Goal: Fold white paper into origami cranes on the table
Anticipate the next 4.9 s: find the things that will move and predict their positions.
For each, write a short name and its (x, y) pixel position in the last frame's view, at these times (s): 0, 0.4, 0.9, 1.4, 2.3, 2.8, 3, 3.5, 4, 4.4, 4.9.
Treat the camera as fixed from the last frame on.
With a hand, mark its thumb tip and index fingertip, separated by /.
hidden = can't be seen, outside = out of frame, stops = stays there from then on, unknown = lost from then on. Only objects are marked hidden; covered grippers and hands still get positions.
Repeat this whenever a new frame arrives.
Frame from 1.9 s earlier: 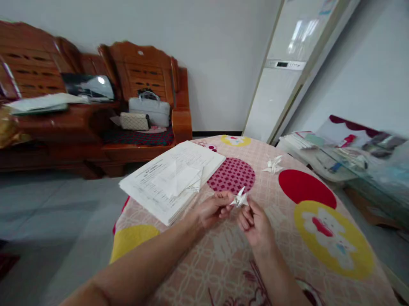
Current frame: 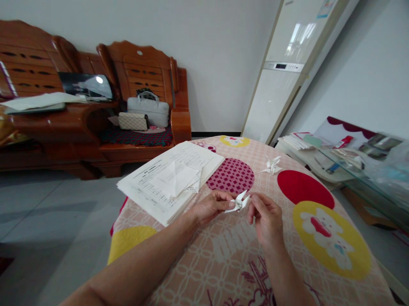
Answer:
right hand: (255, 196)/(249, 198) (250, 199)/(247, 199) (249, 200)/(246, 199) (248, 201)/(246, 201) (251, 207)/(246, 206) (249, 206)/(245, 204) (249, 204)/(246, 207) (249, 201)/(246, 205) (247, 204)/(246, 205) stops

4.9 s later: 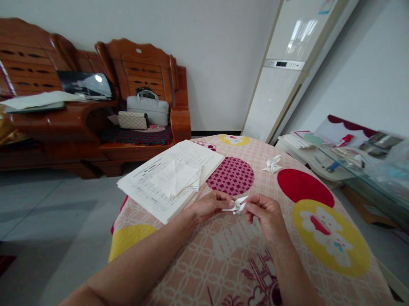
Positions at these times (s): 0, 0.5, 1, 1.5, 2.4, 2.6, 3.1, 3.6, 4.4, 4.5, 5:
white origami paper crane: (239, 205) (239, 205) (239, 205) (238, 201) (238, 199) (239, 197) (242, 201) (243, 204) (244, 204) (243, 204) (250, 198)
left hand: (237, 206)/(237, 210) (235, 206)/(236, 209) (237, 205)/(236, 209) (235, 202)/(235, 206) (236, 202)/(234, 207) (237, 201)/(234, 206) (240, 205)/(239, 208) (240, 208)/(241, 211) (241, 203)/(239, 210) (241, 201)/(239, 209) (251, 192)/(244, 201)
right hand: (247, 204)/(246, 205) (248, 203)/(247, 205) (247, 203)/(245, 202) (243, 204)/(243, 199) (250, 200)/(248, 198) (252, 195)/(250, 195) (244, 198)/(241, 203) (244, 202)/(243, 204) (247, 199)/(245, 205) (246, 198)/(243, 205) (254, 195)/(257, 207)

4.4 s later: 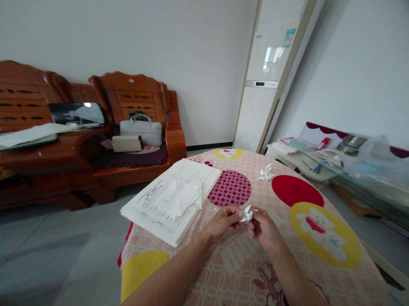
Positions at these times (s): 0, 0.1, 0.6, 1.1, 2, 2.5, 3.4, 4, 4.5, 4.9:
white origami paper crane: (247, 215) (246, 215) (251, 208) (249, 208) (243, 205) (246, 205) (251, 203) (251, 200) stops
left hand: (244, 214)/(242, 221) (243, 212)/(242, 220) (251, 202)/(246, 212) (248, 201)/(242, 209) (241, 198)/(235, 208) (242, 197)/(237, 208) (244, 198)/(241, 209) (243, 197)/(240, 205) stops
right hand: (248, 210)/(247, 215) (248, 209)/(246, 216) (254, 205)/(258, 216) (254, 202)/(256, 213) (246, 200)/(248, 211) (250, 199)/(253, 212) (260, 198)/(263, 214) (261, 198)/(263, 210) stops

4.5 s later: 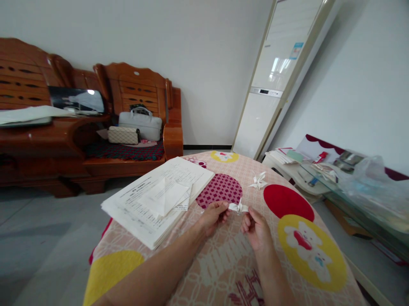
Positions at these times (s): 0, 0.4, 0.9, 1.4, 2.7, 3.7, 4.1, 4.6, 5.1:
left hand: (230, 204)/(228, 211) (229, 204)/(226, 211) (225, 206)/(226, 208) (219, 202)/(221, 200) (229, 213)/(234, 214) (235, 213)/(237, 218) (235, 215)/(236, 219) (232, 213)/(234, 214) (233, 211)/(233, 215)
right hand: (249, 207)/(249, 218) (248, 209)/(249, 218) (248, 208)/(247, 215) (251, 208)/(250, 207) (246, 211)/(244, 208) (245, 217)/(238, 215) (245, 218)/(239, 214) (245, 215)/(239, 214) (243, 212)/(239, 214)

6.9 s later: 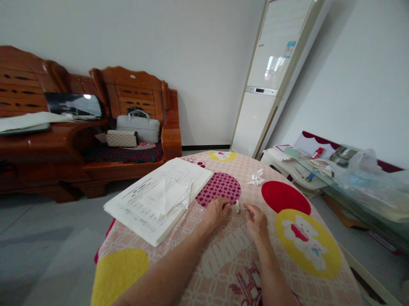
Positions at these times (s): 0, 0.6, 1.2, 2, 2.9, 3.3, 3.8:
left hand: (228, 204)/(230, 207) (229, 206)/(232, 207) (227, 209)/(231, 208) (229, 216)/(230, 217) (235, 210)/(241, 214) (234, 209)/(239, 211) (227, 212)/(234, 207)
right hand: (250, 214)/(242, 205) (251, 214)/(244, 214) (250, 212)/(246, 209) (244, 218)/(238, 213) (244, 212)/(239, 219) (245, 210)/(241, 212) (251, 220)/(244, 207)

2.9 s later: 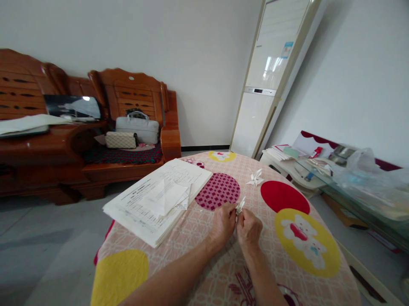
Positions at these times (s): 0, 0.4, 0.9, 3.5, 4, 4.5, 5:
white origami paper crane: (240, 207) (239, 206) (241, 213) (271, 185) stops
left hand: (234, 210)/(240, 215) (234, 209)/(239, 211) (226, 212)/(233, 207) (226, 210)/(231, 207) (226, 210)/(231, 208) (225, 210)/(232, 207) (226, 207)/(228, 214)
right hand: (243, 212)/(238, 219) (244, 210)/(240, 212) (250, 220)/(243, 207) (275, 185)/(273, 187) unknown

